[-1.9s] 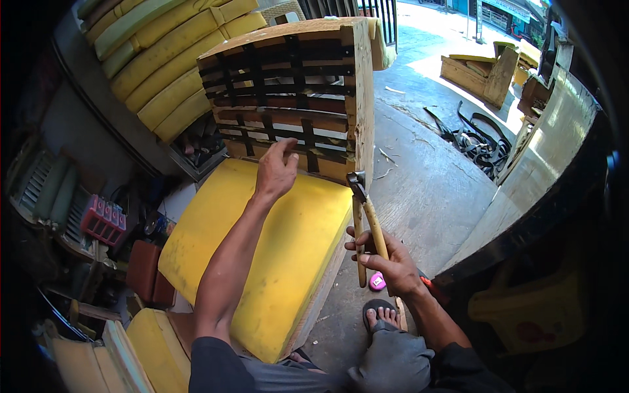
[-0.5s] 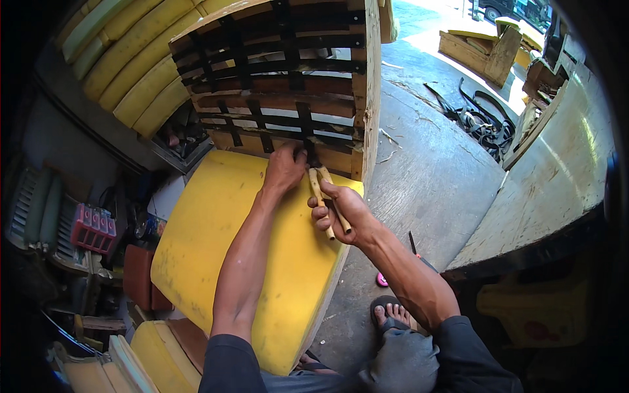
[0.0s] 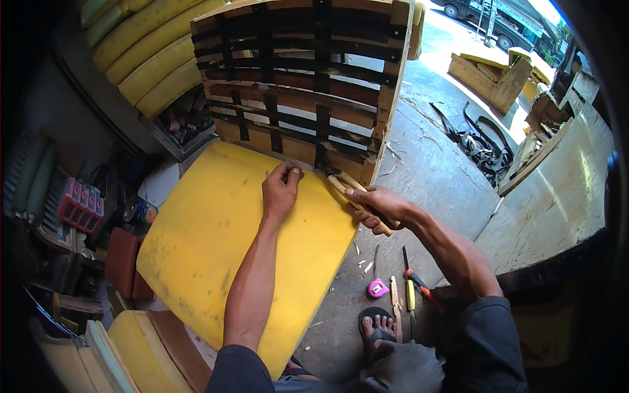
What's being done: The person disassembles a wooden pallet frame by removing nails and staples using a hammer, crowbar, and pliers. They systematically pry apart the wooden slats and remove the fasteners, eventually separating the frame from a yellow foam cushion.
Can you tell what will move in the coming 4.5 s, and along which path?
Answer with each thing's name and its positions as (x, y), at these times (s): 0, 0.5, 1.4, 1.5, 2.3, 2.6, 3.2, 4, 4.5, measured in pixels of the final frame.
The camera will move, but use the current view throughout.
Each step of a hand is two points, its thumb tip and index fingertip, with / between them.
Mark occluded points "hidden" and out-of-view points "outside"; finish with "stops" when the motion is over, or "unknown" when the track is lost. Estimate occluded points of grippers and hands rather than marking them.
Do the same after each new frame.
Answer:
pincers with yellow handles: (356, 196) (358, 196) (336, 214) (337, 213) (347, 199) (344, 176) (363, 173) (362, 218) (322, 206)
black rubber strap: (321, 157) (321, 157) (321, 150) (323, 150) (327, 149) (326, 148) (329, 151) (327, 155) (312, 144)
left hand: (296, 170)/(298, 171) (297, 167)/(298, 170) (317, 163)/(311, 161) (317, 163)/(312, 162) (321, 164)/(319, 160) (322, 162)/(320, 160) (322, 163)/(318, 160) (317, 160)/(312, 160) (305, 140)/(306, 141)
right hand: (349, 192)/(357, 208) (353, 188)/(350, 204) (342, 228)/(334, 210) (338, 224)/(332, 207) (343, 210)/(344, 199) (364, 190)/(360, 163) (380, 185)/(389, 182) (361, 236)/(362, 219) (327, 200)/(318, 202)

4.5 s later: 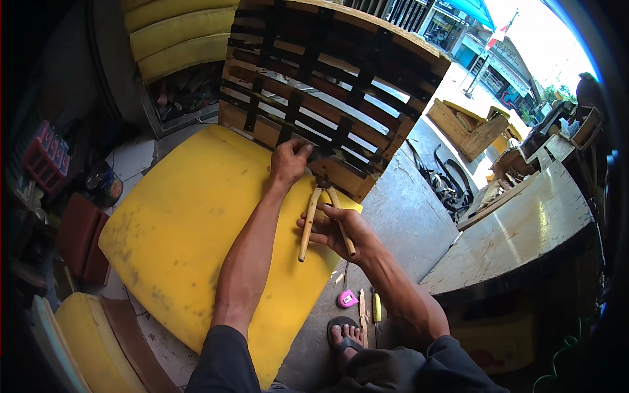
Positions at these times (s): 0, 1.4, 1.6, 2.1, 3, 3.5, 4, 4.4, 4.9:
pincers with yellow handles: (322, 211) (306, 197) (295, 196) (297, 196) (360, 211) (356, 213) (408, 266) (319, 209) (295, 189)
black rubber strap: (320, 152) (321, 160) (334, 166) stops
left hand: (313, 147)/(312, 149) (310, 160)/(308, 159) (302, 157)/(301, 158) (290, 154)/(292, 154) (280, 147)/(282, 148) (269, 144)/(272, 146) (292, 148)/(279, 136) (287, 152)/(279, 144) (278, 145)/(278, 145)
right hand: (329, 207)/(317, 207) (316, 183)/(297, 185) (308, 178)/(290, 180) (306, 176)/(300, 181) (348, 196)/(343, 211) (341, 203)/(337, 210) (402, 261)/(396, 259) (319, 202)/(309, 202) (296, 180)/(287, 184)

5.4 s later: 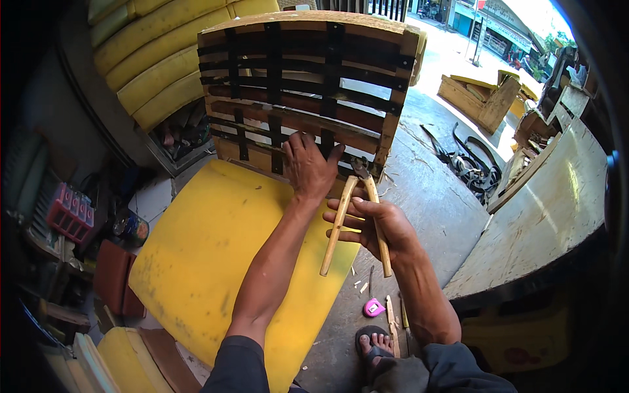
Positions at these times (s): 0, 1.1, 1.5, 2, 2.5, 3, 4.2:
pincers with yellow handles: (359, 208) (339, 193) (359, 184) (389, 183) (416, 323) (414, 317) (444, 317)
black rubber strap: (328, 145) (318, 144) (330, 144) (363, 182) (406, 303) (404, 297) (410, 302)
left hand: (336, 147)/(316, 141) (306, 137)/(301, 145) (317, 141)/(312, 152) (359, 192)/(348, 199) (339, 171)/(338, 176) (317, 133)/(318, 142) (288, 154)/(271, 146)
right hand: (355, 200)/(347, 193) (330, 191)/(329, 193) (333, 165)/(346, 178) (405, 189)/(404, 180) (410, 322)/(407, 322) (408, 327)/(410, 317) (439, 334)/(439, 331)

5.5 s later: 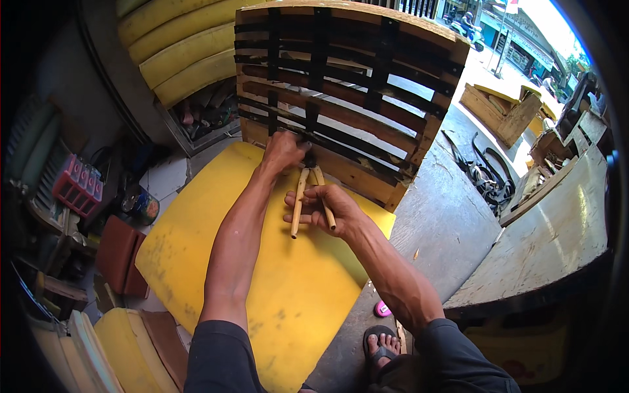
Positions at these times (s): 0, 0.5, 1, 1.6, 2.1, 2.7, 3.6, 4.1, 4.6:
pincers with yellow handles: (311, 192) (334, 193) (317, 194) (298, 191) (294, 176) (275, 178) (249, 135) (260, 187) (292, 195)
black rubber strap: (307, 143) (309, 153) (311, 152) (311, 152) (313, 151) (313, 151) (291, 147) (312, 157) (312, 157)
left hand: (309, 143)/(305, 140) (309, 145)/(304, 142) (306, 145)/(301, 145) (309, 146)/(301, 147) (297, 205)/(265, 182) (260, 198)/(251, 187) (234, 121)/(240, 113) (251, 230)/(245, 211) (273, 225)/(278, 205)
right hand: (308, 187)/(302, 188) (320, 188)/(320, 196) (310, 185)/(301, 192) (299, 177)/(294, 181) (275, 174)/(269, 181) (301, 196)/(305, 192) (305, 247)/(301, 240) (301, 233)/(297, 230) (294, 229)/(290, 226)

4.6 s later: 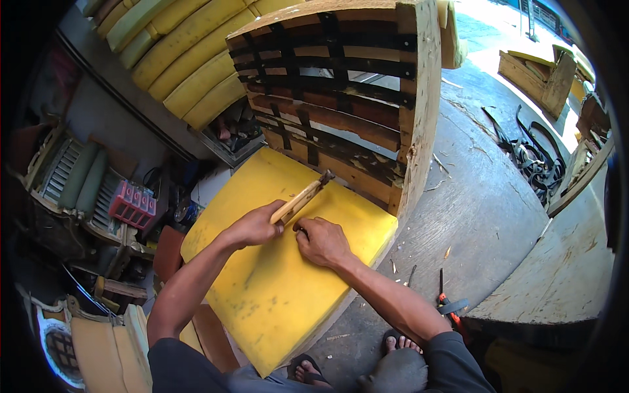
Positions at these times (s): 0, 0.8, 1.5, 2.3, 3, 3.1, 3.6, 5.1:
pincers with yellow handles: (299, 201) (385, 258) (392, 293) (351, 263) (308, 228) (305, 227) (318, 224) (350, 210)
wooden chair frame with yellow foam seat: (312, 177) (322, 170) (319, 200) stops
black rubber strap: (313, 154) (313, 154) (313, 154) (300, 173) (302, 176) (300, 176) (302, 175) (298, 178)
left hand: (281, 230)/(289, 211) (202, 220)/(195, 223) (205, 301)/(201, 306) (301, 182)/(294, 176) stops
right hand: (301, 232)/(300, 229) (388, 241)/(367, 255) (379, 306)/(379, 279) (347, 273)/(347, 268) (307, 215)/(301, 216) (305, 213)/(299, 214) (309, 211)/(307, 215) (341, 208)/(343, 219)

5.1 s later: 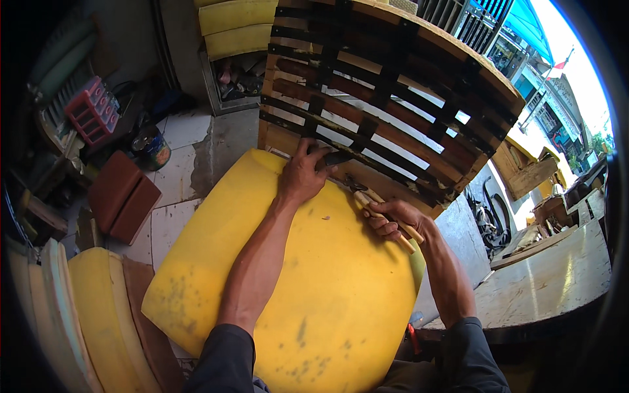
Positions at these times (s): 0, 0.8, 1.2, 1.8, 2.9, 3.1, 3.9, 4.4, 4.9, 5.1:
pincers with yellow handles: (380, 209) (436, 276) (440, 316) (325, 212) (341, 190) (310, 189) (337, 198) (300, 205) (290, 185) (284, 178)
black rubber strap: (337, 158) (336, 162) (347, 166) stops
black rubber strap: (310, 129) (310, 129) (310, 129) (306, 132) (304, 137) (302, 137) (302, 142) (306, 143) (302, 139) (300, 137)
left hand: (334, 168)/(328, 151) (340, 175)/(331, 155) (300, 146)/(280, 135) (307, 142)/(298, 138) (308, 141)/(303, 142) (304, 141)/(299, 142) (304, 137)/(294, 135) (306, 133)/(301, 128) (293, 116)/(302, 125) (290, 114)/(306, 125)
right hand: (373, 204)/(370, 215) (433, 283)/(428, 277) (443, 311)/(438, 303) (324, 203)/(314, 205) (324, 182)/(331, 192) (306, 167)/(296, 176) (324, 188)/(325, 195) (299, 194)/(290, 194) (294, 163)/(284, 160) (292, 160)/(280, 157)

